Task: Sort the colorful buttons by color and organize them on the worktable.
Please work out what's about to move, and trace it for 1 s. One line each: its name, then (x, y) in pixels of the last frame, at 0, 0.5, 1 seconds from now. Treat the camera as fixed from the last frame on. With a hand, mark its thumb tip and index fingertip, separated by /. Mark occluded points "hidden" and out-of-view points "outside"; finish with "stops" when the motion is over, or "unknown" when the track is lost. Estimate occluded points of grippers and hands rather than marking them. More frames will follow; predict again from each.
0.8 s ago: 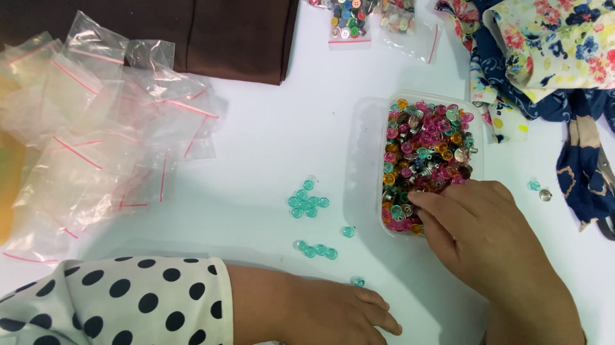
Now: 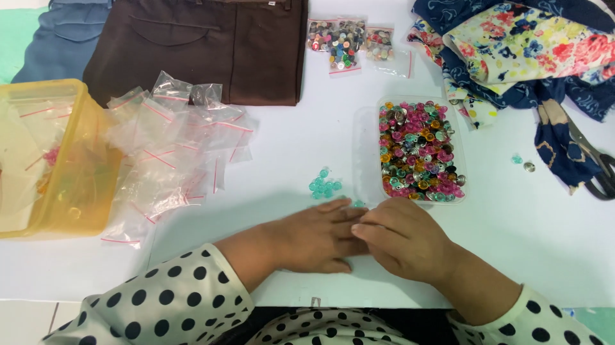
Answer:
left hand: (349, 270)/(369, 250) (341, 214)/(352, 202) (332, 192)/(345, 194)
right hand: (368, 236)/(357, 231) (343, 209)/(343, 210) (390, 233)/(366, 211)

